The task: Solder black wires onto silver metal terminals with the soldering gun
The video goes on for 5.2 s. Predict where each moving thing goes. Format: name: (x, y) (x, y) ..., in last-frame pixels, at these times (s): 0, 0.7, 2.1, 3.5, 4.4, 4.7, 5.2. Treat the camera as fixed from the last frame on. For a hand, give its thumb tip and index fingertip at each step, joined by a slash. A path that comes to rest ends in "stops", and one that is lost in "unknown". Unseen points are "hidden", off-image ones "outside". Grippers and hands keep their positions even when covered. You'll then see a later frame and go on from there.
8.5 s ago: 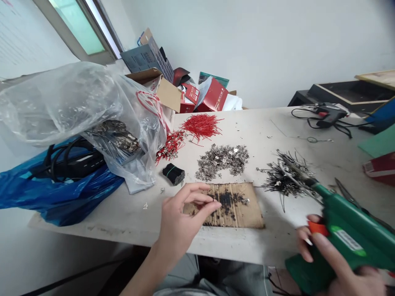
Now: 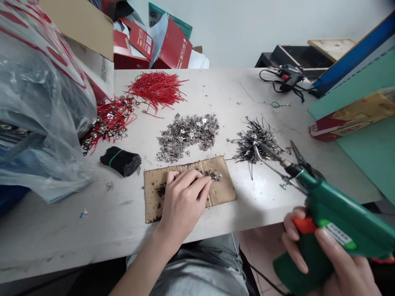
green soldering gun: (336, 224) (308, 179) (327, 179) (322, 178) stops
silver metal terminal: (217, 176) (217, 176) (252, 132) hidden hidden hidden hidden
short black wire: (210, 177) (211, 177) (238, 135) hidden hidden hidden hidden
left hand: (209, 180)/(212, 183) (210, 180)/(212, 182) (242, 135)/(246, 133) (213, 171)/(213, 174) (237, 142)/(234, 143) (229, 139)/(230, 137) (228, 135)/(233, 133)
right hand: (311, 217)/(304, 203) (303, 181)/(296, 170) (322, 179)/(314, 167) (319, 180)/(311, 171) (317, 178)/(307, 168) stops

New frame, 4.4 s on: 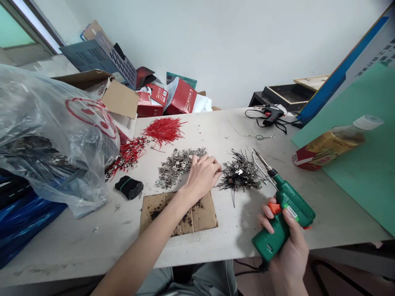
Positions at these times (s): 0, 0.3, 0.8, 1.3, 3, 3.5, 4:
left hand: (222, 173)/(220, 173) (214, 170)/(215, 168) (213, 166)/(217, 165) (206, 170)/(206, 173) (129, 198)/(126, 193) (134, 192)/(135, 193) (155, 214)/(157, 214)

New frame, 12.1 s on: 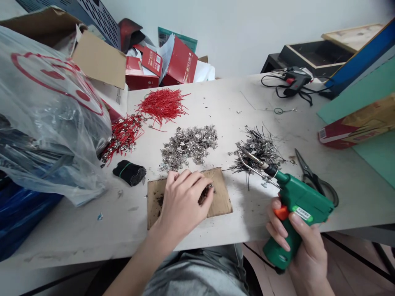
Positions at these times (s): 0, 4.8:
left hand: (211, 186)/(212, 186) (198, 194)/(205, 195)

